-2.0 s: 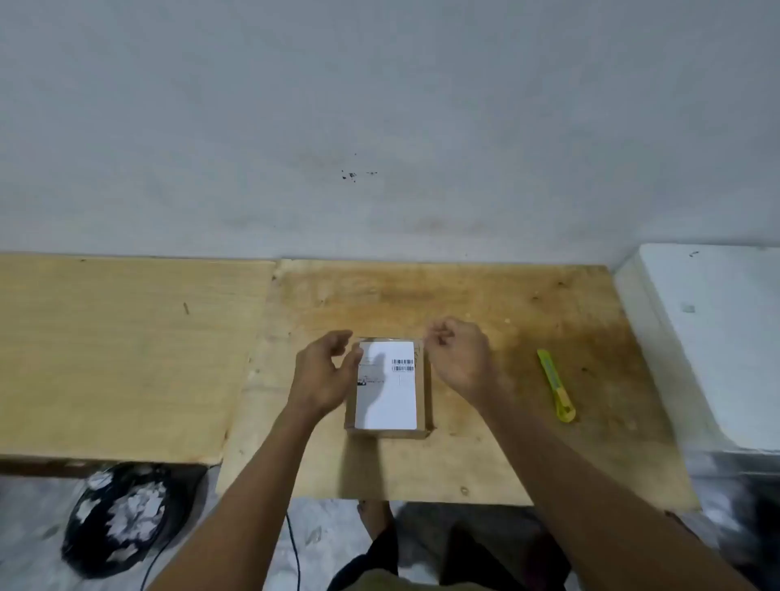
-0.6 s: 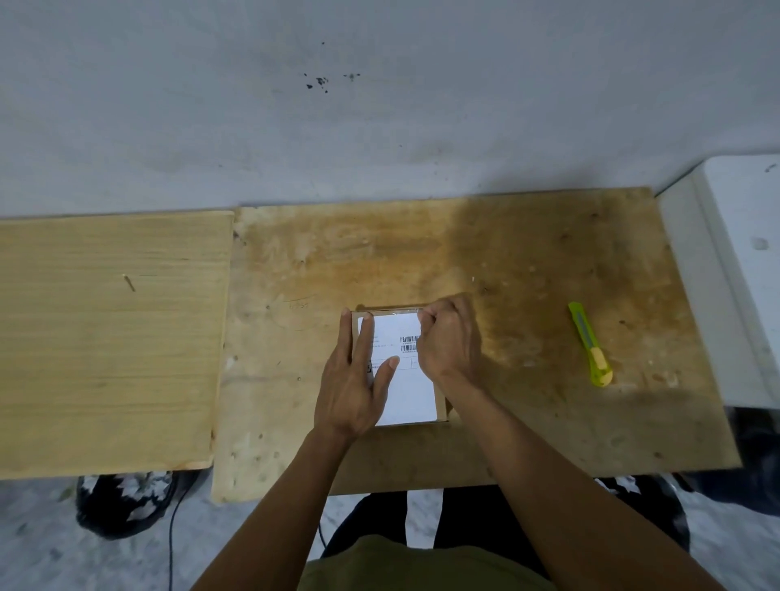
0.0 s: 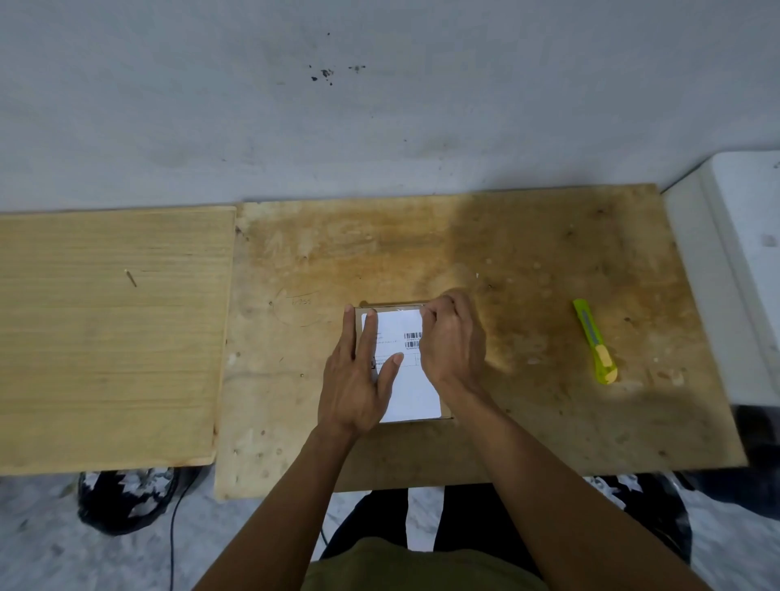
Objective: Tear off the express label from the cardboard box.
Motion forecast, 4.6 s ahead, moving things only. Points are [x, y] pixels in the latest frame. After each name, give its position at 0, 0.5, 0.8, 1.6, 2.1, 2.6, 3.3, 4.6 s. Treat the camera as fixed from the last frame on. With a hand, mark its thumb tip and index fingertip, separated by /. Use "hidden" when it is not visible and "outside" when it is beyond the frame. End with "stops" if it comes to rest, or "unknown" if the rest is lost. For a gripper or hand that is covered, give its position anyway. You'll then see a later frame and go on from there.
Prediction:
right hand: [431, 314]/[431, 314] [434, 318]/[432, 319] [432, 321]/[427, 315] [431, 316]/[429, 318] [432, 318]/[426, 319] [434, 333]/[434, 319] [430, 329]/[429, 315] [435, 320]/[433, 323]

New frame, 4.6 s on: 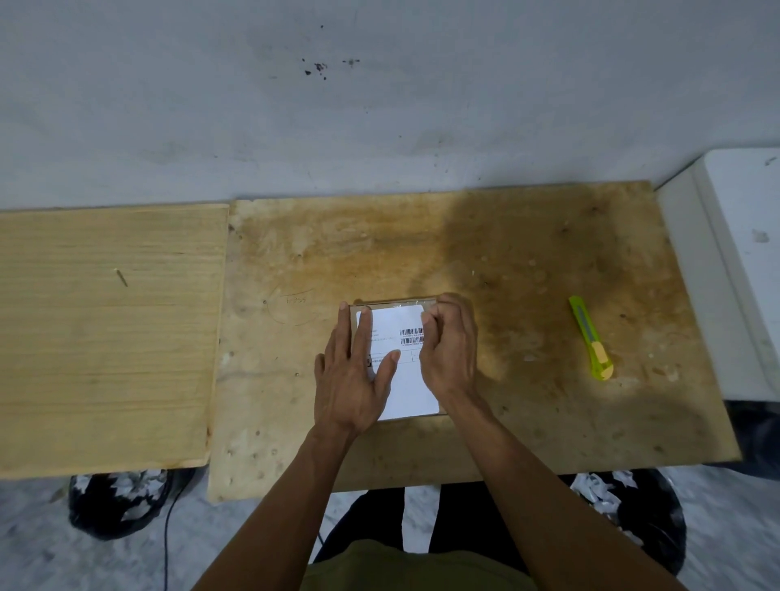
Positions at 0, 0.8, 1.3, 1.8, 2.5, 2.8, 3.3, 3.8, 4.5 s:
white paper shipping label: [400, 361] [399, 363] [399, 364] [401, 364] [397, 365] [401, 375] [410, 383] [412, 384] [423, 380]
left hand: [393, 353]/[364, 308] [393, 354]/[365, 310] [393, 354]/[365, 309] [393, 349]/[356, 305] [396, 395]/[354, 324] [394, 403]/[350, 327] [394, 404]/[356, 331] [378, 437]/[364, 345] [379, 435]/[366, 345]
right hand: [432, 316]/[430, 319] [432, 312]/[431, 318] [423, 319]/[419, 318] [424, 317]/[422, 323] [421, 322]/[415, 305] [412, 336]/[412, 328] [449, 352]/[431, 345] [445, 345]/[430, 341] [450, 347]/[438, 333]

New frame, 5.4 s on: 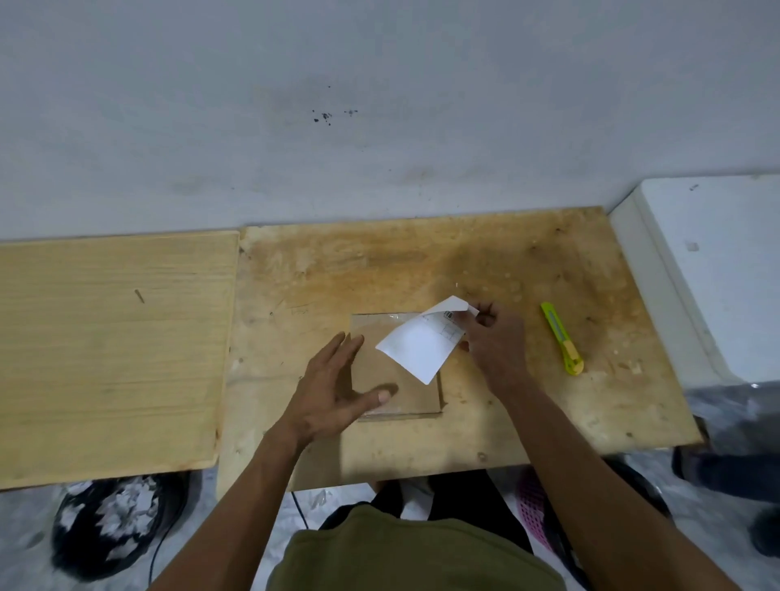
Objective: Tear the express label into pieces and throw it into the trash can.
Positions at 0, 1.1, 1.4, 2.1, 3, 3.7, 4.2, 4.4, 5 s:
white paper shipping label: [423, 341] [541, 341] [618, 372] [690, 379] [758, 456] outside outside outside [605, 529]
left hand: [389, 393]/[363, 333] [587, 350]/[588, 359] [741, 437]/[723, 429] outside outside outside outside outside [674, 539]/[670, 530]
right hand: [456, 309]/[462, 315] [632, 391]/[633, 369] [740, 435]/[732, 423] outside outside outside outside outside [700, 572]/[704, 582]

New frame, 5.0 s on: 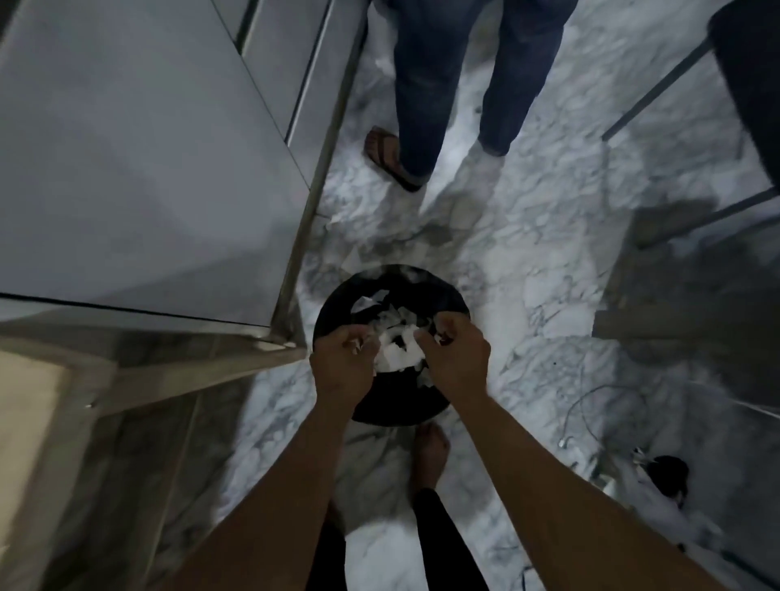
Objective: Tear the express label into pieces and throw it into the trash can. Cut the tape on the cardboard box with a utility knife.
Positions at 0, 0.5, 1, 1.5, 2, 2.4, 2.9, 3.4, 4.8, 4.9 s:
left hand: [377, 340]/[370, 334] [307, 296]/[303, 295] unknown
right hand: [417, 334]/[436, 325] [430, 294]/[446, 303] unknown

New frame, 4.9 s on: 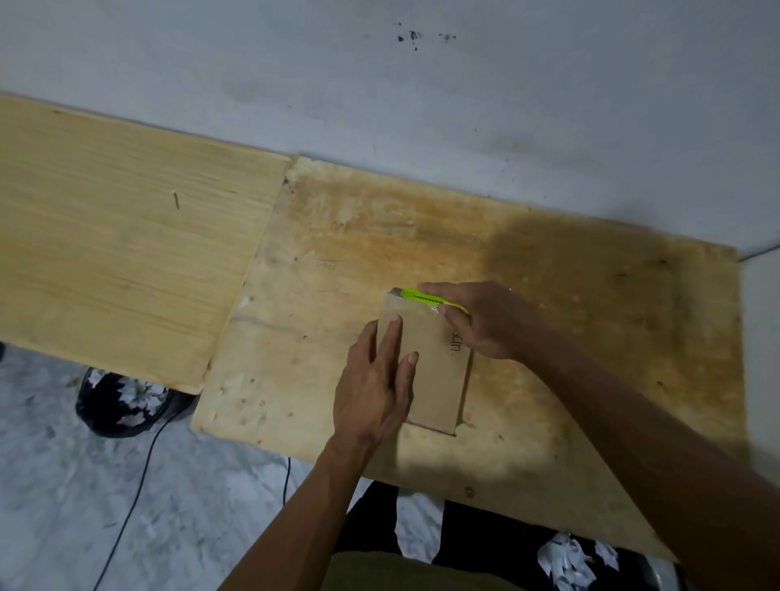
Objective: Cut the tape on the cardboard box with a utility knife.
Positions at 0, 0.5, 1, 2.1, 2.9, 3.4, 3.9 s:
yellow-green utility knife: [431, 301] [433, 300] [434, 301] [477, 312] [511, 322] [520, 327] [530, 333]
right hand: [440, 303]/[418, 277] [441, 302]/[417, 276] [450, 305]/[424, 277] [504, 316]/[468, 292] [533, 324]/[503, 302] [534, 342]/[512, 317] [522, 353]/[527, 343]

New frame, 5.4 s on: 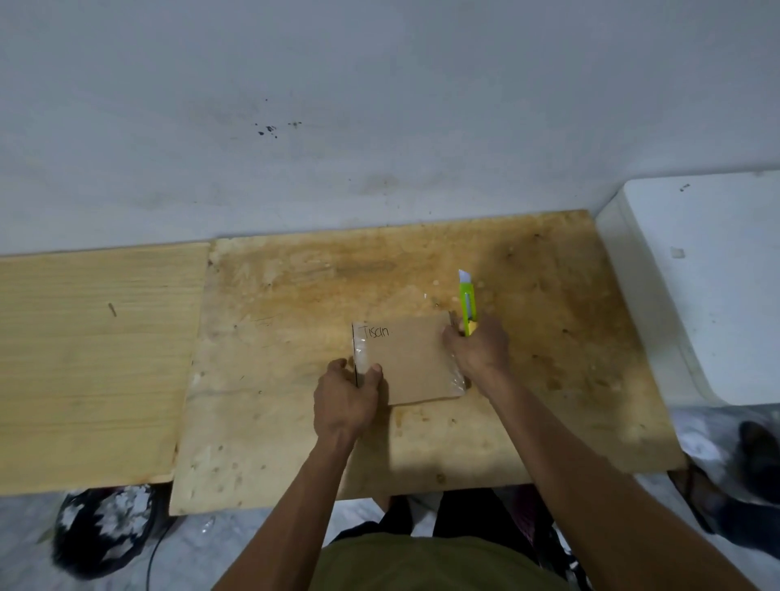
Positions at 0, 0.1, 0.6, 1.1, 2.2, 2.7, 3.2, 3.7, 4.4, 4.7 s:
yellow-green utility knife: [468, 305] [481, 304] [478, 350] [470, 344] [468, 366] [468, 383] [472, 398] [474, 409] [464, 429] [482, 432]
left hand: [377, 364]/[344, 358] [387, 361]/[341, 335] [418, 362]/[386, 315] stops
right hand: [443, 323]/[456, 334] [456, 309]/[467, 328] [482, 361]/[482, 324] [473, 352]/[474, 322] [482, 392]/[475, 344] [479, 410]/[479, 362] [486, 435]/[485, 380] [484, 447]/[488, 393] [450, 470]/[473, 406] [483, 453]/[484, 407]

